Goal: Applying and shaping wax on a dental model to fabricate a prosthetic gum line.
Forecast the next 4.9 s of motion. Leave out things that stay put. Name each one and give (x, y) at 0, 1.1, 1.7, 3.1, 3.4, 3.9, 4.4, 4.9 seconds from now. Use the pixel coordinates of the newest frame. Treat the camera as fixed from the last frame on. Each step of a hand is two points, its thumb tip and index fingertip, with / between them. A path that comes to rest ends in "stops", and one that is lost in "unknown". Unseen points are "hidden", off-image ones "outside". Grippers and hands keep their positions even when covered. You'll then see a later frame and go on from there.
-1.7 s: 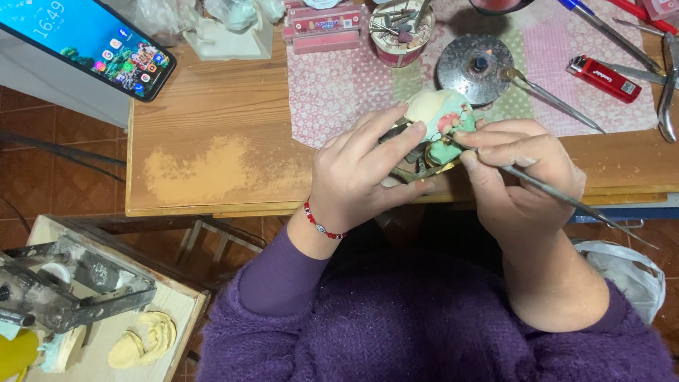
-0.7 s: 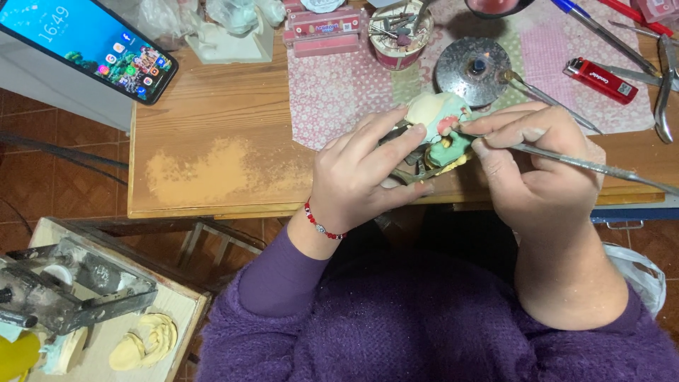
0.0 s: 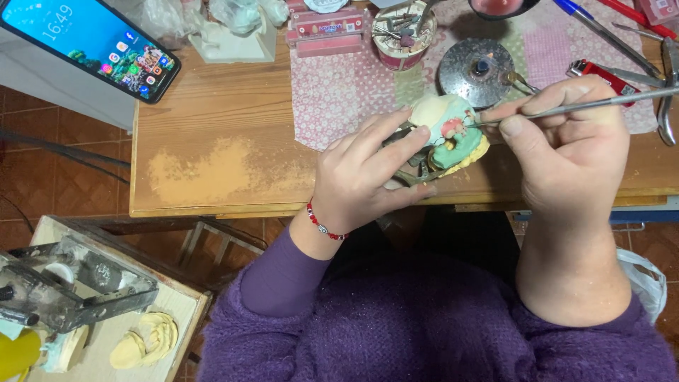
long metal wax carver: (584, 105) (583, 120) (580, 123) (583, 124) (585, 113) (592, 131) (579, 150) (566, 163)
right hand: (510, 124)/(542, 110) (504, 131)/(534, 122) (495, 134)/(525, 126) (501, 130)/(531, 122) (521, 119)/(550, 109) (514, 127)/(551, 122) (499, 147)/(536, 143) (482, 159)/(512, 155)

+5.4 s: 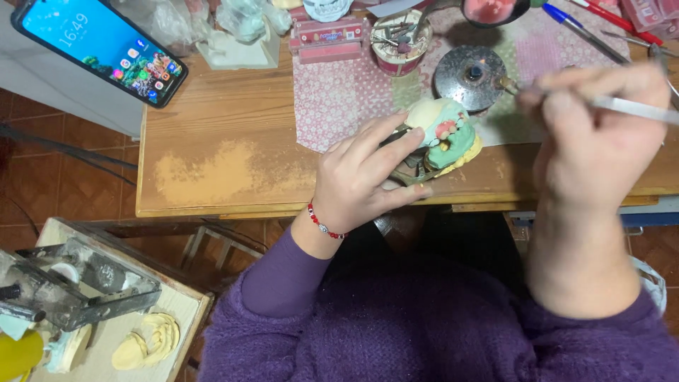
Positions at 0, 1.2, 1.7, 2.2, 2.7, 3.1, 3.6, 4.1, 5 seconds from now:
dental models on metal articulator: (433, 143) (313, 98) (331, 100) (388, 130) (393, 134) (408, 156) (444, 171) (429, 164) (399, 187)
long metal wax carver: (610, 103) (482, 177) (470, 180) (515, 141) (555, 106) (584, 81) (587, 101) stops
left hand: (431, 184)/(418, 131) (342, 145)/(269, 102) (361, 153)/(291, 105) (391, 171)/(341, 118) (393, 175)/(353, 122) (398, 194)/(363, 137) (406, 215)/(411, 141) (406, 146)/(419, 89) (414, 161)/(432, 124)
right hand: (556, 90)/(595, 89) (443, 159)/(449, 153) (433, 165)/(443, 163) outside outside (597, 91)/(611, 80) (459, 208)/(457, 132) (437, 220)/(449, 141) (449, 112)/(442, 87)

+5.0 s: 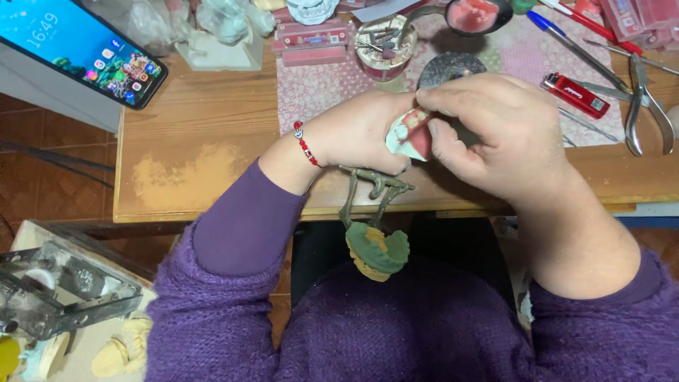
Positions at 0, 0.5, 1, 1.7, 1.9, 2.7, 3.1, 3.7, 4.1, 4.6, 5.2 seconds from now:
dental models on metal articulator: (384, 191) (378, 193) (373, 186) (366, 192) (366, 193) (363, 194) (363, 195) (379, 176) (373, 176) stops
plastic bottle alcohol torch: (675, 122) (675, 122) (675, 122) (675, 122) (675, 122) (675, 122) (675, 122) outside (671, 107) (452, 151) (459, 150)
left hand: (399, 166)/(416, 130) (401, 161)/(411, 133) (396, 168)/(418, 136) (392, 173)/(398, 153) (391, 174)/(396, 154) (392, 172)/(398, 153) (393, 174)/(402, 156) (410, 170)/(412, 117) stops
right hand: (432, 119)/(424, 94) (426, 116)/(425, 105) outside/(516, 0) (416, 148)/(407, 130) (413, 149)/(408, 132) (410, 148)/(407, 136) (412, 151)/(412, 139) outside (643, 122)/(674, 95) (421, 186)/(456, 119) (421, 171)/(472, 115)

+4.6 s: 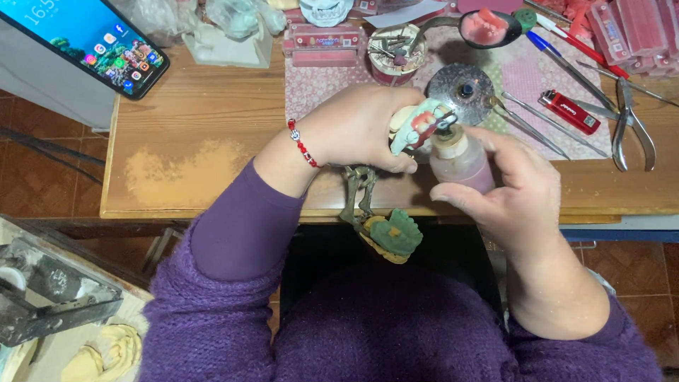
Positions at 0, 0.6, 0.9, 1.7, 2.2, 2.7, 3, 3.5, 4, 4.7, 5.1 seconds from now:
dental models on metal articulator: (377, 186) (377, 186) (376, 186) (378, 182) (374, 183) (373, 181) (379, 176) (390, 182) (387, 182) stops
tapered metal wax spatula: (533, 132) (533, 132) (533, 132) (533, 132) (533, 132) (578, 115) (574, 102) (573, 98) (576, 97) (566, 98) (561, 100)
plastic bottle alcohol torch: (460, 161) (471, 161) (472, 160) outside outside stops
left hand: (405, 170)/(415, 122) (403, 166)/(417, 122) (402, 165)/(419, 121) (406, 162)/(423, 119) (402, 162)/(420, 124) (403, 161)/(424, 123) (404, 152)/(420, 113) (413, 157)/(441, 114) (410, 165)/(441, 110) (407, 157)/(437, 109) (409, 158)/(432, 114)
right hand: (427, 194)/(466, 130) (428, 179)/(484, 127) (430, 176)/(490, 125) outside outside (559, 143)/(547, 126) (533, 106)/(542, 98) (562, 97)/(535, 95) (567, 97)/(537, 95) (566, 98)/(537, 97) (558, 98)/(535, 97)

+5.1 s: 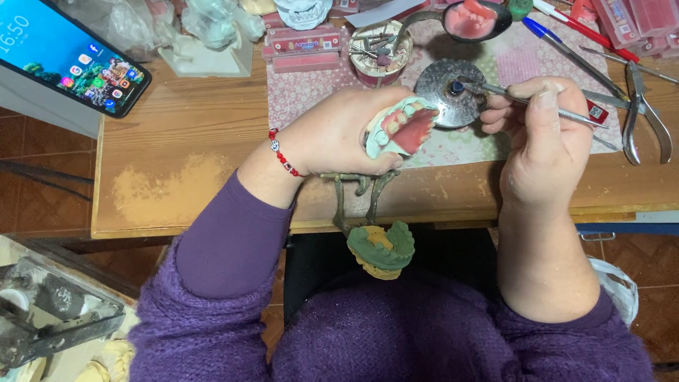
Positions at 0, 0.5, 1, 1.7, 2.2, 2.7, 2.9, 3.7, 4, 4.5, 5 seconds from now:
tapered metal wax spatula: (534, 103) (535, 103) (525, 102) (521, 103) (458, 189) (456, 196) (455, 194) (521, 111) (522, 110) (454, 186) (438, 186)
left hand: (393, 162)/(414, 116) (391, 158)/(415, 121) (386, 168)/(411, 124) (386, 166)/(413, 122) (389, 164)/(405, 123) stops
right hand: (547, 91)/(524, 91) (539, 94)/(523, 91) (542, 90)/(526, 90) (539, 92)/(527, 93) (511, 187)/(495, 176) (480, 173)/(470, 181) (473, 170)/(466, 179) (530, 94)/(511, 91) (531, 95)/(512, 90) (458, 176)/(454, 170) (441, 175)/(434, 169)

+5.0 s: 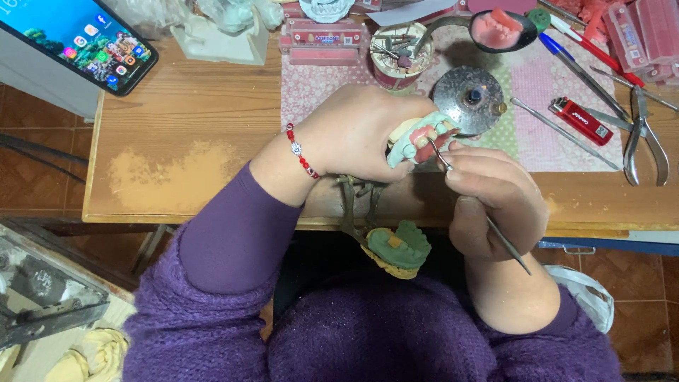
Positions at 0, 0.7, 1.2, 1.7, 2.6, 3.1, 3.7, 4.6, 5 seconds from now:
dental models on metal articulator: (377, 192) (377, 192) (377, 191) (377, 191) (376, 191) (385, 196) (399, 171) (413, 151) (433, 158)
tapered metal wax spatula: (480, 206) (481, 210) (484, 211) (486, 210) (490, 210) (603, 167) (579, 128) (566, 147) (566, 147)
left hand: (406, 163)/(425, 130) (406, 164)/(428, 131) (409, 161)/(427, 132) (408, 162)/(428, 132) (405, 163)/(430, 133) (415, 179)/(440, 113) (422, 141)/(427, 74) (423, 121)/(416, 45) (433, 122)/(439, 53)
right hand: (460, 187)/(453, 181) (462, 182)/(457, 186) (461, 190)/(455, 187) (466, 184)/(460, 185) (470, 184)/(463, 181) (615, 150)/(594, 144) (546, 148)/(542, 134) (490, 223)/(485, 170) (448, 257)/(453, 166)

